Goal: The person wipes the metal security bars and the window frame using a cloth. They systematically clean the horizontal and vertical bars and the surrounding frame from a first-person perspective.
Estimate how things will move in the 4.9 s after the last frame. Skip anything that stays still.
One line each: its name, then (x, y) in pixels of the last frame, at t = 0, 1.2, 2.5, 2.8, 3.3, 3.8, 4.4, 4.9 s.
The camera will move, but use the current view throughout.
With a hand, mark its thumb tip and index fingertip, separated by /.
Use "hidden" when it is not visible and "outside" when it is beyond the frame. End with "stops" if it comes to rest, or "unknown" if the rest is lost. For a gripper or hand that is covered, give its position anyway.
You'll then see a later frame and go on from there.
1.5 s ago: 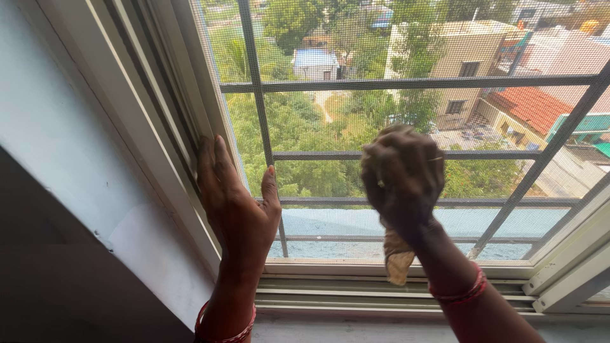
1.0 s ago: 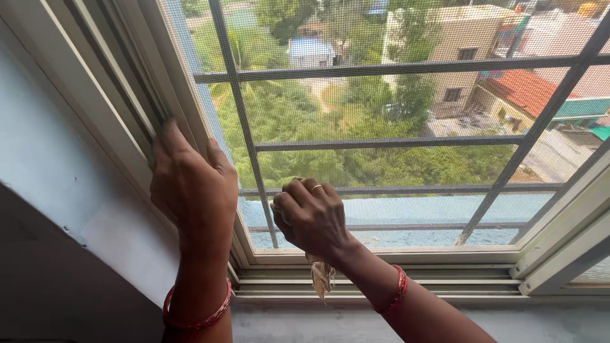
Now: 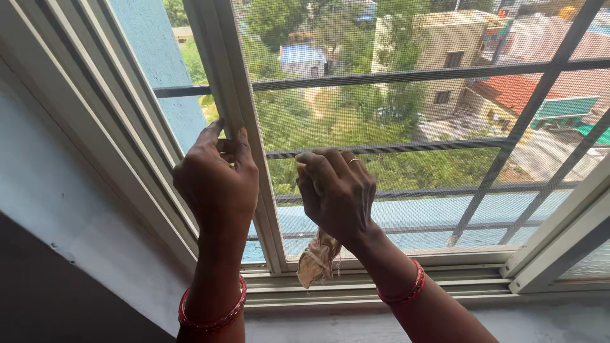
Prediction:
beige cleaning cloth: (317, 252) (532, 258) (546, 143) (438, 121) (412, 88) (373, 88) (331, 111) (333, 74)
sliding mesh window screen: (400, 124) (593, 99) (606, 112) stops
left hand: (240, 130)/(221, 117) (544, 125)/(530, 120) (368, 81)/(359, 53) (319, 86)/(299, 67) (425, 142)/(391, 76) (392, 111)/(398, 112) (289, 93)/(275, 68) (297, 100)/(263, 51)
right hand: (299, 169)/(303, 162) (516, 161)/(531, 162) (535, 47)/(557, 28) (453, 41)/(457, 55) (403, 53)/(416, 59) (362, 121)/(374, 83) (319, 111)/(328, 73) (340, 69)/(335, 34)

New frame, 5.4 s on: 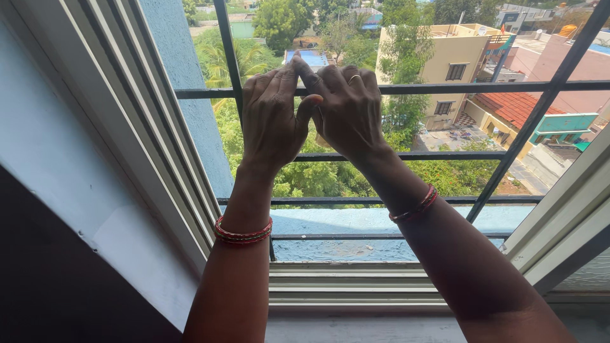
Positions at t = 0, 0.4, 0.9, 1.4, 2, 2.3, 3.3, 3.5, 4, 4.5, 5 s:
beige cleaning cloth: (322, 129) (393, 124) (402, 89) (457, 117) (342, 126) (393, 127) (362, 133) (426, 126) (377, 123) (301, 132) (444, 121)
left hand: (319, 98)/(294, 59) (322, 94)/(299, 66) (395, 91)/(393, 69) (334, 92)/(333, 71) (335, 85)/(331, 70) (341, 87)/(330, 73) (319, 80)/(314, 77) (301, 87)/(297, 78) (282, 95)/(275, 70) (280, 96)/(282, 75) (277, 92)/(279, 73)
right hand: (306, 94)/(301, 64) (389, 98)/(406, 83) (404, 80)/(414, 73) (481, 76)/(478, 76) (352, 79)/(353, 71) (416, 80)/(411, 78) (369, 82)/(369, 77) (447, 83)/(445, 77) (395, 74)/(394, 72) (306, 81)/(310, 76) (471, 78)/(464, 80)

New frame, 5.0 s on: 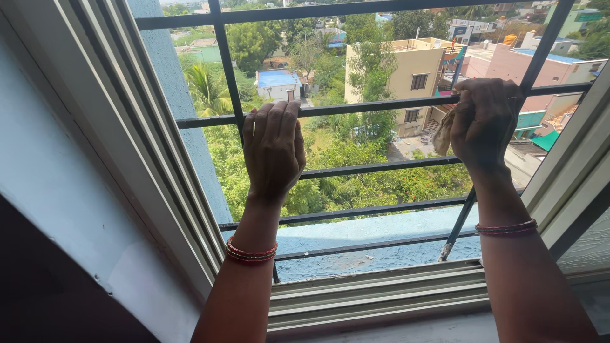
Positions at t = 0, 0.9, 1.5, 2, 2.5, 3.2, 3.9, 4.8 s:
beige cleaning cloth: (444, 131) (320, 153) (434, 130) (316, 143) (435, 132) (391, 143) (469, 167) (423, 162)
left hand: (295, 118)/(295, 100) (288, 121)/(293, 101) (295, 116)/(293, 100) (297, 116)/(297, 102) (296, 114)/(294, 102) (376, 114)/(380, 94) (352, 163)/(338, 134) (363, 163)/(358, 154)
right hand: (465, 93)/(457, 95) (326, 111)/(326, 102) (450, 96)/(445, 93) (313, 119)/(315, 97) (453, 102)/(448, 90) (401, 115)/(402, 87) (488, 159)/(489, 133) (365, 163)/(365, 151)

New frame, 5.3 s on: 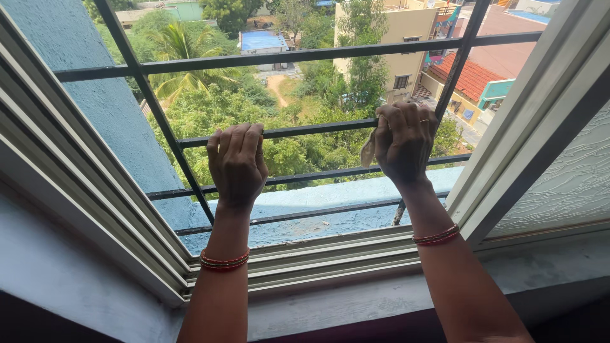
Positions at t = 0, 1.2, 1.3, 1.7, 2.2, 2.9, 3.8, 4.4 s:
beige cleaning cloth: (370, 148) (380, 143) (361, 145) (293, 158) (377, 141) (326, 153) (308, 157) (321, 153)
left hand: (259, 133)/(259, 125) (249, 135)/(247, 122) (256, 133)/(254, 122) (277, 136)/(278, 120) (238, 135)/(238, 122) (256, 138)/(258, 123) (283, 139)/(285, 122) (277, 139)/(276, 121)
right hand: (379, 117)/(379, 110) (391, 119)/(390, 109) (367, 123)/(367, 111) (299, 135)/(297, 117) (384, 118)/(390, 106) (334, 133)/(331, 115) (320, 139)/(315, 118) (330, 133)/(326, 115)

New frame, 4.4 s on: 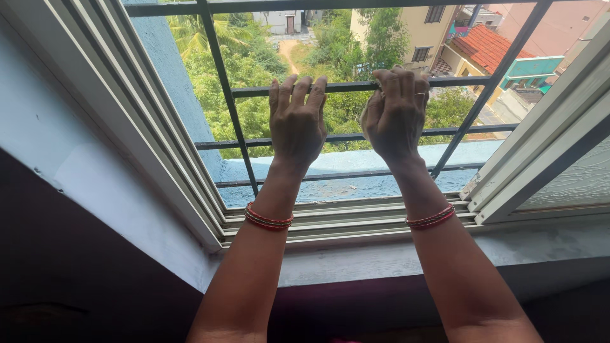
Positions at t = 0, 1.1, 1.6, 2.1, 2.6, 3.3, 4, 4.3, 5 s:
beige cleaning cloth: (368, 112) (347, 92) (436, 110) (357, 135) (381, 152) (348, 154) (363, 134) (402, 135) (340, 151)
left hand: (324, 95)/(324, 77) (343, 95)/(340, 75) (282, 92)/(282, 78) (341, 139)/(343, 116) (289, 143)/(291, 127) (333, 143)/(334, 130) outside outside (304, 144)/(292, 128)
right hand: (379, 92)/(378, 73) (351, 95)/(355, 71) (457, 96)/(450, 72) (369, 119)/(365, 103) (384, 140)/(383, 129) (357, 148)/(349, 127) (370, 148)/(363, 127) (406, 139)/(399, 121) (344, 149)/(338, 132)

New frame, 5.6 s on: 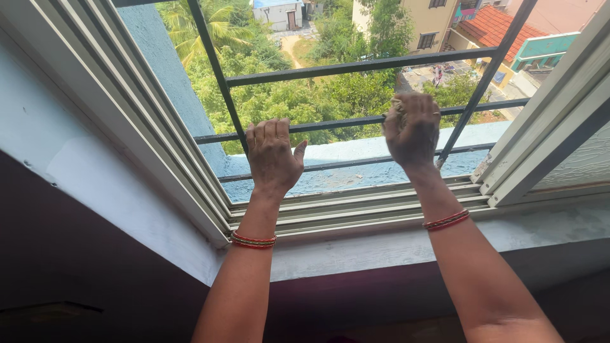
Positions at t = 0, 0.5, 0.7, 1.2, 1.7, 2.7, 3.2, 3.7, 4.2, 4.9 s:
beige cleaning cloth: (397, 111) (321, 121) (393, 117) (342, 122) (387, 114) (362, 176) (393, 154) (328, 168) (397, 154) (377, 162)
left hand: (306, 140)/(285, 118) (296, 144)/(289, 113) (299, 144)/(288, 112) (316, 144)/(315, 108) (316, 146)/(313, 107) (307, 180)/(311, 151) (301, 195)/(302, 157) (298, 190)/(305, 156) stops
right hand: (393, 109)/(397, 96) (326, 126)/(319, 114) (393, 118)/(389, 105) (342, 124)/(341, 107) (391, 118)/(384, 102) (367, 168)/(359, 149) (389, 158)/(389, 143) (329, 167)/(334, 158) (398, 149)/(396, 144) (376, 158)/(374, 154)

